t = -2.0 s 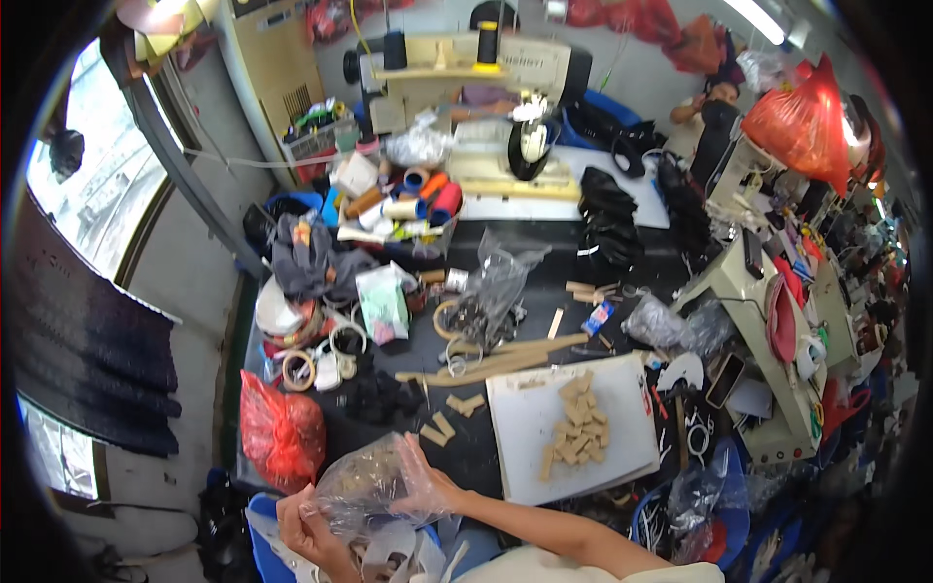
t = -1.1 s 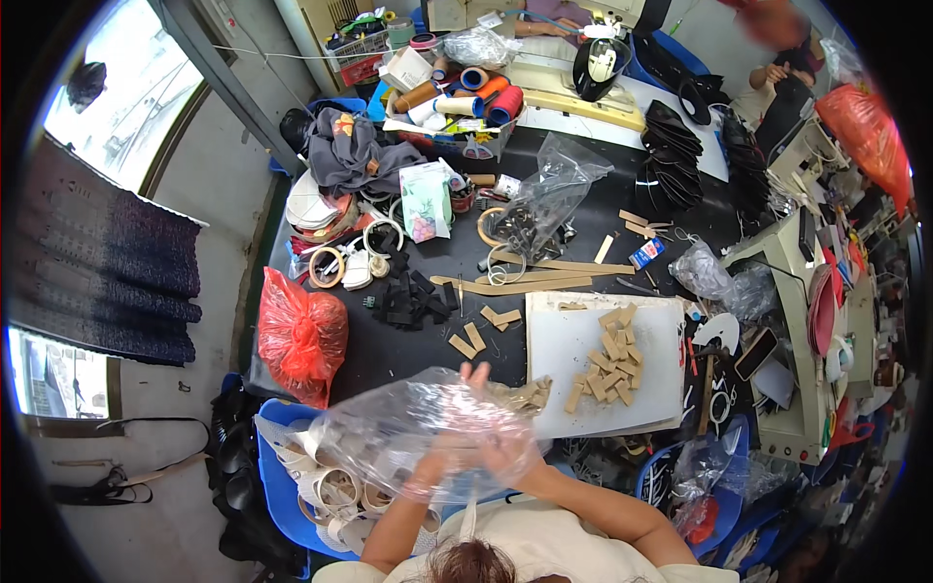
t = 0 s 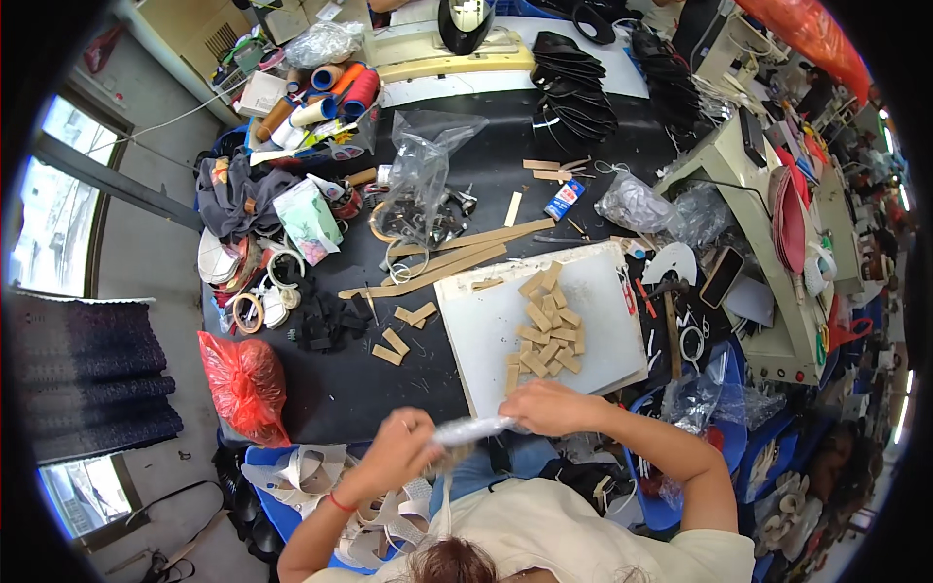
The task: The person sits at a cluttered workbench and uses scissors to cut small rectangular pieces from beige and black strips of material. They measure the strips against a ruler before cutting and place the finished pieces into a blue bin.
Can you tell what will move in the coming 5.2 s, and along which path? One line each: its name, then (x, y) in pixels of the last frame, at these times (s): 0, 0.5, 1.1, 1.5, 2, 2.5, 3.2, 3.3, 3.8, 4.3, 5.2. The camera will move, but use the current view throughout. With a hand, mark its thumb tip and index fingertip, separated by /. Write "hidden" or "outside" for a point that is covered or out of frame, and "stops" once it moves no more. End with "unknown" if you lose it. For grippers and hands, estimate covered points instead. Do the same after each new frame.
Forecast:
clear bag of beige pieces: (466, 437) (467, 407) (423, 384) (446, 364) (446, 354) (513, 344) (457, 203) (434, 210) hidden hidden hidden
clear bag of black pieces: (420, 178) (420, 178) (420, 178) (420, 178) (420, 178) (420, 178) (417, 211) (417, 218) (413, 278) (338, 421) (440, 373)
left hand: (438, 451)/(432, 438) (451, 395)/(454, 377) (427, 396)/(427, 390) (438, 380)/(419, 374) (440, 379)/(424, 365) (506, 353)/(501, 297) (393, 165)/(416, 178) (386, 144)/(418, 151) (318, 211)/(365, 233) (419, 408)/(400, 372) (422, 364)/(430, 350)
right hand: (508, 421)/(511, 418) (475, 399)/(454, 390) (449, 373)/(449, 374) (450, 398)/(452, 379) (456, 377)/(458, 355) (516, 367)/(516, 344) (505, 196)/(486, 173) (478, 187)/(458, 181) (502, 319)/(552, 222) (315, 472)/(312, 460) (469, 364)/(465, 351)

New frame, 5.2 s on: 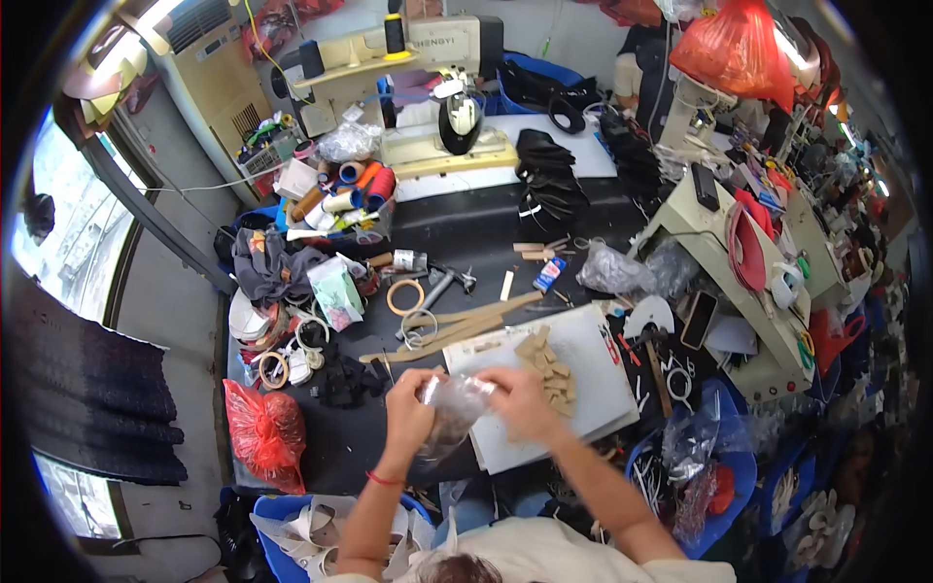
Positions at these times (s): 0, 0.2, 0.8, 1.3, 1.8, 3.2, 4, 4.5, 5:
clear bag of black pieces: (452, 411) (469, 379) (491, 386) (522, 405) (549, 444) hidden hidden hidden hidden
pile of short beige pieces: (548, 372) (548, 372) (548, 372) (548, 372) (548, 372) (547, 377) (546, 395) (438, 422) (433, 418)
left hand: (438, 398)/(445, 385) (435, 392)/(437, 383) (490, 408)/(475, 375) (525, 390)/(527, 381) (586, 409)/(589, 417) (543, 398)/(505, 356) (578, 433)/(551, 390) (462, 456)/(436, 421) (486, 457)/(481, 429)
right hand: (477, 394)/(473, 385) (447, 423)/(445, 397) (503, 404)/(508, 385) (544, 389)/(548, 373) (591, 406)/(603, 389) (529, 356)/(527, 326) (555, 387)/(548, 364) (436, 426)/(429, 407) (595, 492)/(596, 490)

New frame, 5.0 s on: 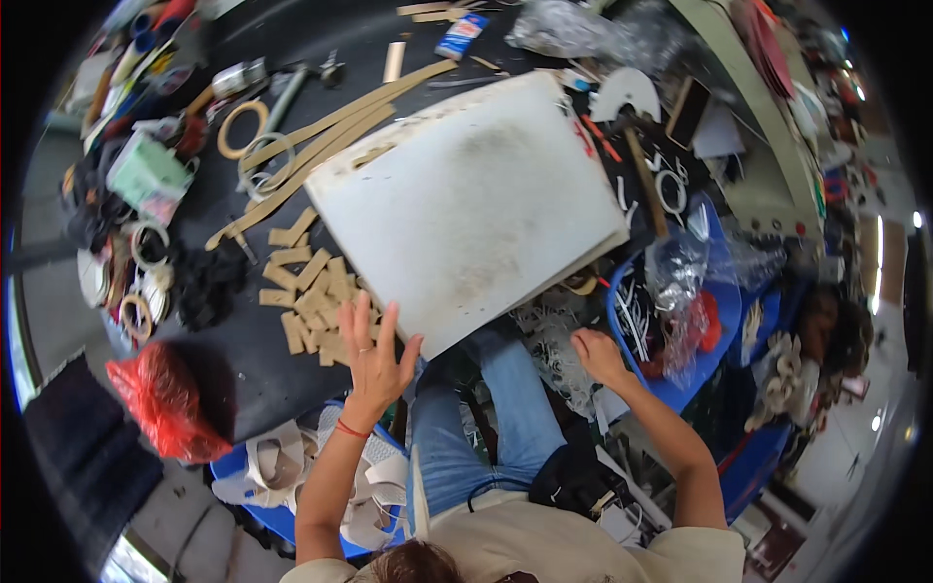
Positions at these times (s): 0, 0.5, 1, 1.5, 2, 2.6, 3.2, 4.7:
left hand: (413, 337)/(390, 302) (458, 322)/(440, 268) (429, 324)/(434, 277) (475, 335)/(459, 284) (465, 309)/(455, 254) (472, 329)/(486, 303) (575, 320)/(592, 308) (396, 277)/(424, 247)
right hand: (573, 342)/(574, 338) (534, 460)/(535, 447) (508, 427)/(510, 413) (528, 329)/(524, 316) (658, 264)/(654, 264) (641, 295)/(639, 286) (655, 278)/(654, 274) (688, 229)/(699, 210)

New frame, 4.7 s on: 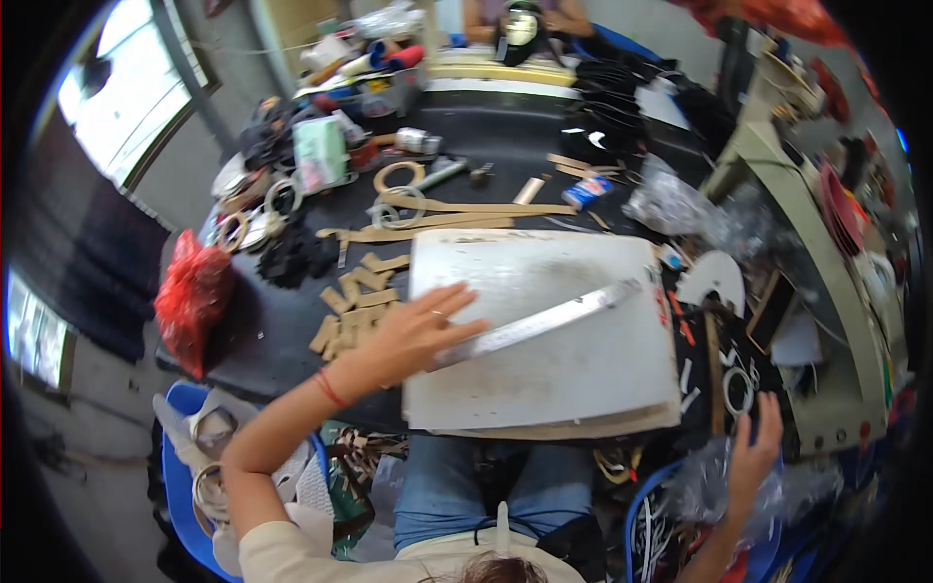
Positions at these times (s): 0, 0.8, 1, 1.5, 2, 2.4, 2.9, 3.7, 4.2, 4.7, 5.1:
bunch of long beige strips: (452, 217) (452, 217) (452, 217) (452, 217) (452, 217) (452, 217) (452, 217) (452, 217) (452, 217) (452, 217) (480, 224)
steel ruler: (536, 324) (572, 339) (591, 335) (591, 335) (591, 335) (582, 339) (568, 379) (524, 408) (535, 391) stops
green and orange scissors: hidden hidden hidden hidden (800, 361) (797, 392) (787, 439) (756, 358) (621, 287) (574, 299) (561, 307)
white paper sheet: (798, 341) (798, 341) (800, 343) (786, 322) (788, 334) (788, 334) hidden hidden hidden hidden hidden
left hand: (446, 338)/(484, 321) (504, 412)/(525, 362) (507, 403)/(524, 357) (495, 398)/(510, 354) (505, 398)/(518, 354) (502, 409)/(506, 357) (521, 432)/(532, 394) (419, 426)/(439, 411) (515, 418)/(518, 404) (333, 308)/(338, 296) (496, 229)/(496, 207)
right hand: (749, 417)/(765, 396) (707, 359)/(718, 347) (775, 356)/(781, 358) (799, 330)/(801, 322) (815, 356)/(811, 357) (796, 358)/(797, 361) (785, 454)/(784, 449) (755, 395)/(768, 361) (645, 330)/(641, 295) (600, 322)/(589, 298) (588, 332)/(579, 311)

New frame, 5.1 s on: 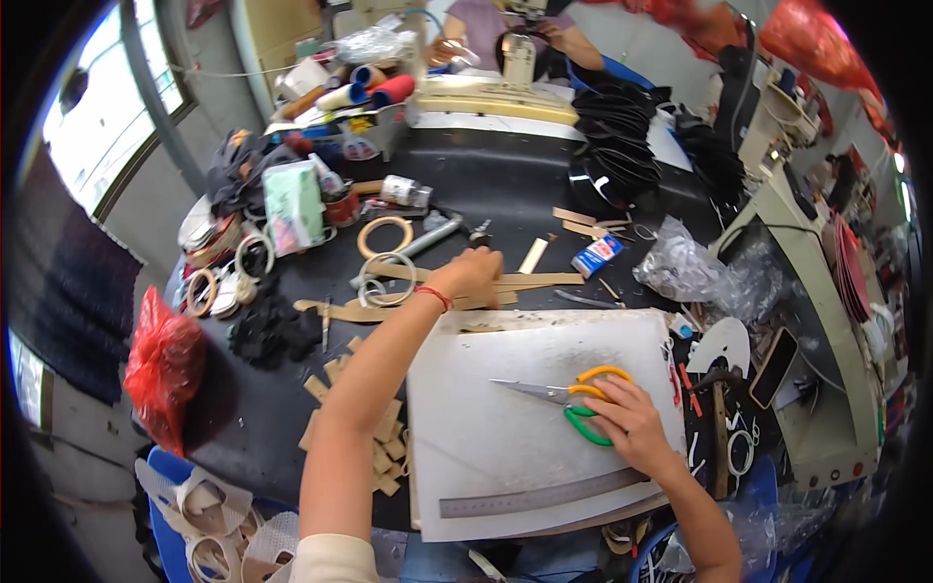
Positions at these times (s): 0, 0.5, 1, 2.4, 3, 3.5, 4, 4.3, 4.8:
bunch of long beige strips: (474, 290) (472, 194) (93, 304) (425, 541) (437, 535) (448, 538) (416, 526) (438, 536) (449, 527)
left hand: (493, 300)/(492, 273) (469, 211)/(461, 206) unknown
right hand: (597, 422)/(589, 402) (597, 418)/(594, 399) (468, 333)/(485, 320) (446, 567)/(440, 558) (465, 535)/(467, 510) (452, 548)/(457, 494) (435, 553)/(423, 539) (451, 543)/(447, 525) (461, 530)/(461, 515)

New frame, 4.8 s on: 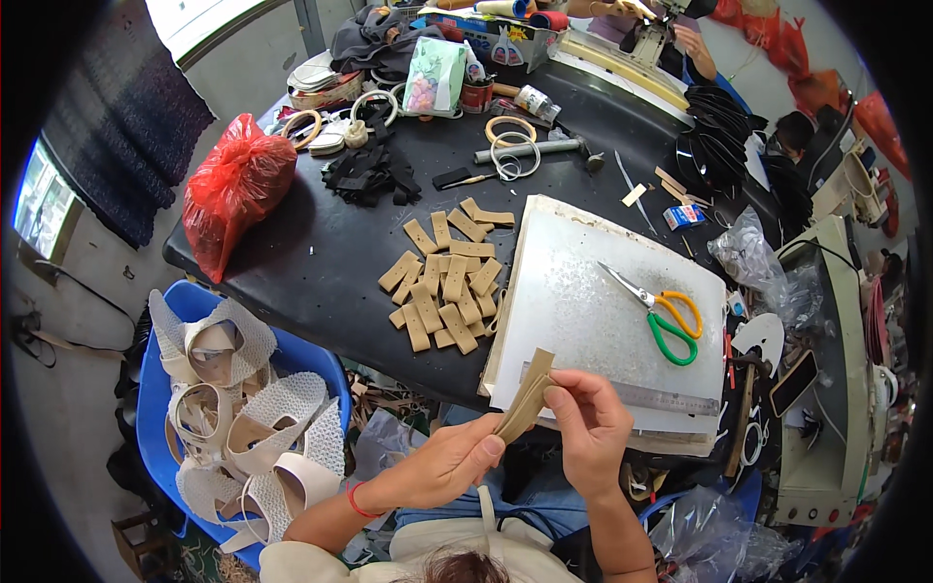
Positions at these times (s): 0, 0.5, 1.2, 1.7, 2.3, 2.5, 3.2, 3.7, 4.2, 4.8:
bunch of long beige strips: (526, 398) (514, 418) (466, 401) (502, 424) (551, 459) (556, 455) (547, 440) (552, 388) (547, 398) (516, 433)
steel ruler: (627, 394) (627, 394) (628, 412) stops
green and orange scissors: (653, 306) (653, 306) (653, 306) (677, 314) (592, 513) (627, 508) (631, 495) (584, 481) (574, 449) (568, 493)
left hand: (501, 435)/(519, 427) (517, 449)/(519, 424) (466, 413)/(470, 423) (504, 437)/(493, 445) (546, 471)/(537, 470) (509, 477)/(502, 471) (515, 451)/(506, 448) (538, 395)/(530, 412) (553, 401)/(542, 419) (532, 438)/(532, 390)
right hand: (548, 396)/(552, 380) (547, 396)/(544, 381) (563, 447)/(570, 408) (682, 352)/(688, 334) (565, 554)/(587, 496) (599, 533)/(614, 505) (617, 514)/(609, 502) (566, 524)/(571, 478) (556, 475)/(559, 461) (550, 541)/(562, 491)

